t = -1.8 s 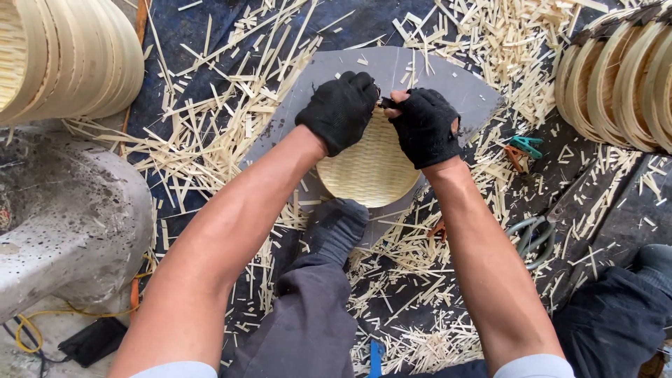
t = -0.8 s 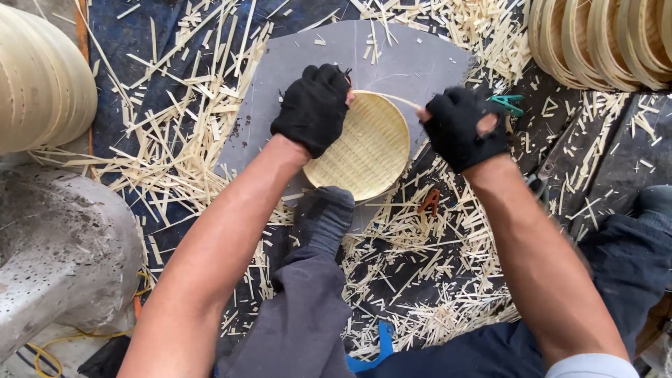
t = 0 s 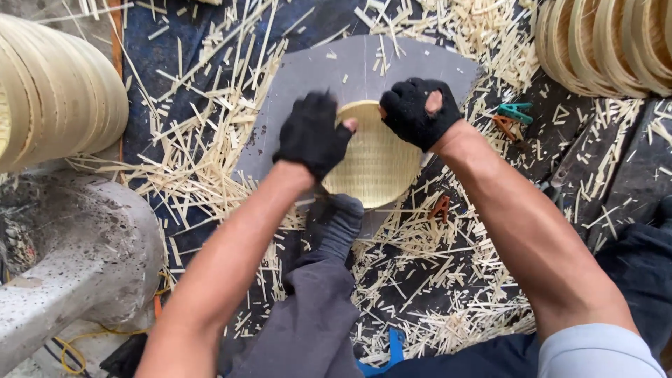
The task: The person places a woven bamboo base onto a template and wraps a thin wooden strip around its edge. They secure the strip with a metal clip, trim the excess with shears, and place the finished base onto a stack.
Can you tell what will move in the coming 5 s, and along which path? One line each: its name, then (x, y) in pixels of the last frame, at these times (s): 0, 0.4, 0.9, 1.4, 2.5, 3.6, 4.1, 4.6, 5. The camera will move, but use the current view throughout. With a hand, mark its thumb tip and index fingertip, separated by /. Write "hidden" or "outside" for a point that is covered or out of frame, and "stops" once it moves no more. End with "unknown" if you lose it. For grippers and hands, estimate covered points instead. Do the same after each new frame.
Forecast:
thin bamboo rim strip: (363, 103) (386, 105) (376, 96) (390, 107) (379, 110) (378, 108) (392, 111) (363, 112) (365, 98)
left hand: (352, 121)/(333, 102) (359, 105)/(357, 93) (348, 116)/(349, 100) (354, 107)/(358, 94) (364, 116)/(362, 106) (362, 114)/(363, 100) (358, 113)/(361, 99) (353, 121)/(343, 107) (347, 111)/(344, 101)
right hand: (387, 108)/(392, 111) (408, 120)/(412, 116) (407, 113)/(413, 119) (412, 127)/(415, 124) (393, 113)/(399, 111) (390, 115)/(393, 113) (416, 146)/(424, 132) (386, 117)/(385, 115) (387, 97)/(390, 93)

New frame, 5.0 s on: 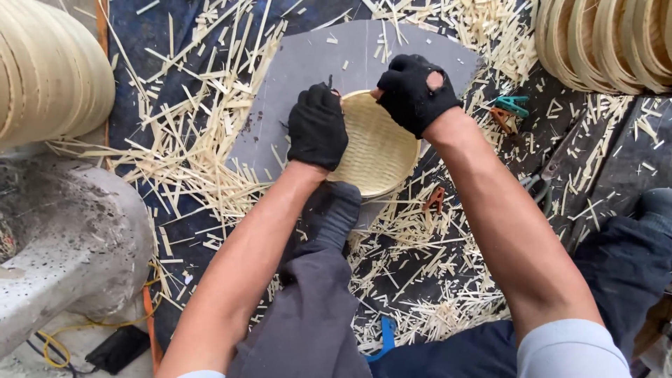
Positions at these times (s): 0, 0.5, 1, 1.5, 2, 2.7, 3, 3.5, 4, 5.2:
thin bamboo rim strip: (358, 92) (368, 93) (366, 92) (369, 93) (368, 94) (366, 96) (371, 97) (358, 96) (351, 95) (358, 99)
black metal binder clip: hidden (387, 103) hidden hidden hidden hidden hidden (359, 99) (371, 96) hidden
left hand: (340, 106)/(337, 95) (344, 102)/(342, 93) (343, 102)/(343, 93) (343, 110)/(353, 96) (343, 113)/(351, 101) (347, 107)/(353, 94) (350, 103)/(347, 94) (350, 101)/(346, 94) (325, 165)/(321, 107) (330, 119)/(326, 110)
right hand: (379, 91)/(383, 87) (382, 113)/(395, 96) (392, 112)/(399, 81) (390, 117)/(381, 94) (388, 116)/(378, 96) (378, 100)/(387, 100) (377, 111)/(391, 95) (376, 103)/(368, 88) (400, 170)/(404, 117) (383, 104)/(383, 99)

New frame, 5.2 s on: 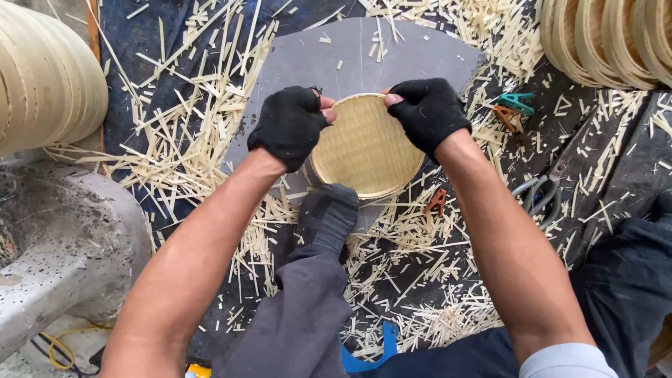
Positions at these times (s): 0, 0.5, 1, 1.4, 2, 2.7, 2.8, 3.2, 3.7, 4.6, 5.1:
round woven bamboo base: (366, 146) (362, 141) (360, 138) (360, 134) (344, 133) (345, 120) (349, 115) (361, 121) (338, 125) (349, 128) (348, 131)
thin bamboo rim strip: (362, 94) (368, 89) (368, 88) (374, 84) (348, 80) (344, 63) (349, 58) (354, 68) (343, 73) stops
black metal binder clip: hidden hidden hidden hidden (376, 174) (353, 175) (353, 171) (356, 177) (282, 149) (295, 140) (296, 140)
left hand: (332, 116)/(329, 106) (341, 105)/(350, 88) (352, 86)/(353, 74) (356, 80)/(357, 76) (336, 75)/(337, 77) (304, 74)/(311, 74) (314, 70)/(322, 71) (346, 69)/(342, 71) (330, 76)/(331, 78) (316, 90)/(305, 83) (308, 113)/(295, 108)
right hand: (388, 100)/(389, 95) (395, 104)/(394, 92) (389, 92)/(385, 82) (389, 95)/(387, 88) (359, 82)/(360, 82) (391, 84)/(392, 89) (388, 70)/(388, 65) (364, 65)/(369, 64) (363, 68)/(362, 65) (375, 82)/(382, 81) (379, 92)/(378, 76)

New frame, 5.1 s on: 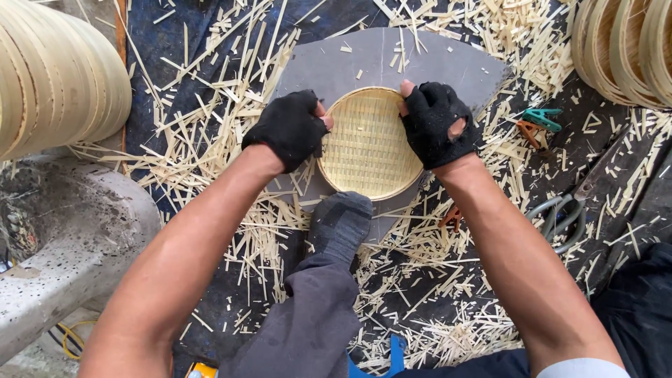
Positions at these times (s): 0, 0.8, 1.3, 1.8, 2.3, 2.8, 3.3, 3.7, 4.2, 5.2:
round woven bamboo base: (371, 144) (372, 142) (368, 142) (368, 138) (366, 139) (369, 139) (349, 134) (354, 133) (353, 137) (372, 136)
thin bamboo rim strip: (370, 88) (376, 87) (374, 89) (376, 84) (365, 85) (366, 85) (353, 79) (341, 78) (342, 82) (354, 94)
black metal binder clip: (317, 151) (316, 153) (313, 156) (310, 156) (308, 148) (312, 148) hidden hidden hidden (374, 95)
left hand: (330, 124)/(318, 119) (354, 98)/(345, 89) (356, 94)/(356, 82) (367, 81)/(365, 82) (328, 109)/(334, 105) (326, 116)/(330, 108) (324, 87)/(324, 79) (321, 102)/(324, 78) (325, 103)/(328, 82) (348, 101)/(362, 83)
right hand: (404, 105)/(404, 90) (408, 108)/(391, 86) (404, 111)/(387, 90) (385, 87)/(387, 93) (404, 95)/(393, 91) (411, 102)/(400, 94) (396, 102)/(399, 92) (376, 89)/(352, 76) (368, 94)/(347, 79) (399, 89)/(389, 74)

